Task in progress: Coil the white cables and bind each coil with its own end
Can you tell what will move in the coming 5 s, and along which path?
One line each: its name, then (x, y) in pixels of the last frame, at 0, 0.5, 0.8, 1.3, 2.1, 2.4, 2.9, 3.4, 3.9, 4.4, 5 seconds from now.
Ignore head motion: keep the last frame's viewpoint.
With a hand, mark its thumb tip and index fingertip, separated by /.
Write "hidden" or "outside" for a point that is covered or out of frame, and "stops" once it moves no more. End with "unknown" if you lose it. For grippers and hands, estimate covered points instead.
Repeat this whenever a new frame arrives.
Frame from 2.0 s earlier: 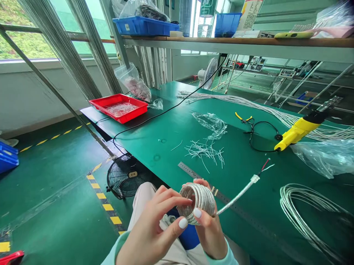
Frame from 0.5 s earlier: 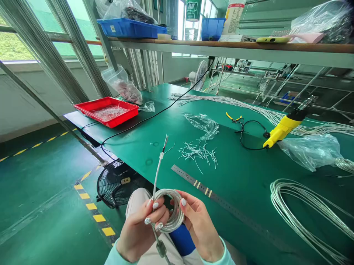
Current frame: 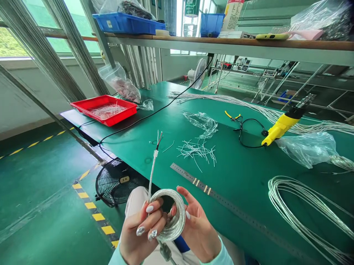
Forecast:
coiled white cable: (167, 214) (169, 225) (174, 231) (168, 207) (170, 206) (170, 209) (167, 208) (167, 207) (162, 204) (167, 204) (163, 201)
left hand: (150, 204)/(145, 214) (150, 213)/(150, 225) (153, 220)/(155, 231) (182, 225)/(178, 221) (175, 220)/(183, 222) (175, 222)/(185, 222) (173, 211)/(181, 216) (181, 219)/(177, 228) (169, 202)/(177, 207) (182, 211)/(179, 224) (167, 202)/(171, 208)
right hand: (185, 212)/(176, 191) (195, 208)/(177, 198) (190, 203)/(179, 201) (164, 226)/(178, 183) (173, 228)/(173, 191) (172, 231)/(168, 191) (166, 237)/(168, 190) (171, 202)/(169, 183) (160, 232)/(168, 181) (182, 185)/(172, 203) (164, 223)/(169, 183)

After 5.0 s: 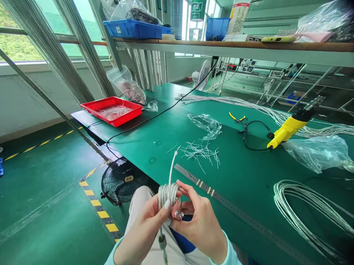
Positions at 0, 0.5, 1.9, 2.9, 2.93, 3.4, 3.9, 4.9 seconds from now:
coiled white cable: (168, 199) (167, 197) (162, 203) (171, 207) (172, 207) (174, 216) (175, 228) (177, 230)
left hand: (173, 201)/(176, 206) (177, 197)/(174, 213) (159, 200)/(162, 211) (176, 216)/(175, 227) (177, 217)/(177, 228) (183, 229)/(181, 237) (185, 241)/(182, 233) (187, 229)/(185, 220)
right hand: (169, 221)/(174, 182) (166, 220)/(173, 182) (191, 204)/(181, 204) (185, 222)/(178, 224) (186, 222)/(179, 226) (178, 221)/(177, 227) (175, 216)/(169, 218) (185, 215)/(178, 216)

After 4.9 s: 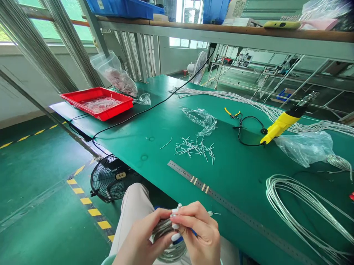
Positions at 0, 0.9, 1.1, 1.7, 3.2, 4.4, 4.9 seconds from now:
coiled white cable: (169, 236) (170, 241) (169, 245) (168, 246) (166, 246) (162, 220) (162, 223)
left hand: (179, 232)/(178, 222) (181, 254)/(180, 234) (178, 248)/(178, 234) (176, 241)/(175, 229) (170, 242)/(178, 232) (174, 231)/(178, 223) (177, 236)/(177, 227)
right hand: (177, 220)/(169, 222) (182, 241)/(178, 259) (180, 237)/(181, 242) (181, 229)/(177, 229) (186, 230)/(180, 231) (183, 223)/(180, 241) (178, 239)/(180, 227)

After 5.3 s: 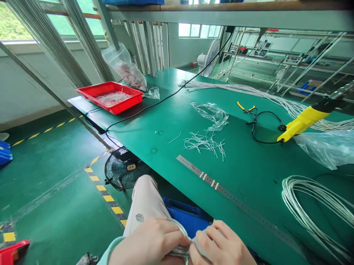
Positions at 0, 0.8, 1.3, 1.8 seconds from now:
coiled white cable: (177, 239) (182, 219) (178, 213) (179, 235)
left hand: (182, 263)/(189, 251) (199, 235)/(198, 224) (192, 228)/(190, 226) (197, 255)/(188, 252)
right hand: (201, 241)/(191, 247) (204, 227)/(199, 239) (193, 229)/(193, 222) (195, 243)/(201, 255)

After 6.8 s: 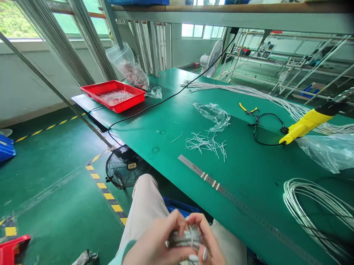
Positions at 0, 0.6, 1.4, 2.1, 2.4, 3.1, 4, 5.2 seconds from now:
coiled white cable: (184, 239) (179, 238) (184, 147) (183, 146) (183, 146) (184, 131) (183, 146) (185, 148)
left hand: (196, 250)/(177, 240) (183, 209)/(177, 210) (185, 155)/(187, 156) (179, 152)/(185, 151) (180, 154)/(185, 152) (175, 123)/(188, 127) (182, 152)/(183, 152) (182, 157)/(182, 155)
right hand: (195, 256)/(185, 221) (181, 226)/(176, 231) (209, 173)/(201, 169) (212, 168)/(207, 165) (223, 167)/(220, 166) (197, 174)/(197, 161) (210, 167)/(206, 167) (196, 169)/(194, 166)

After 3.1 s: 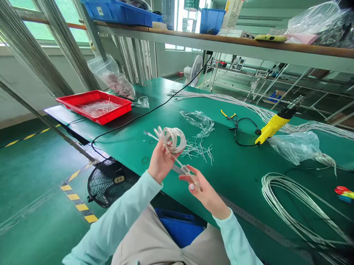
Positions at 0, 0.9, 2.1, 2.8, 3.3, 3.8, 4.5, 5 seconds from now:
coiled white cable: (173, 141) (173, 155) (175, 156) (175, 156) (174, 157) (174, 157) (174, 157) (183, 145)
left hand: (164, 135)/(177, 137) (172, 161)/(174, 160) (173, 165)/(172, 164) (173, 164)/(172, 163) (172, 166)/(172, 162) (172, 164)/(172, 162) (172, 165)/(173, 162) (180, 142)/(177, 150)
right hand: (188, 181)/(187, 169) (200, 173)/(196, 173) (187, 176)/(185, 173) (182, 173)/(182, 174) (181, 172)/(182, 173) (179, 171)/(180, 171) (179, 170)/(181, 171) (196, 157)/(203, 152)

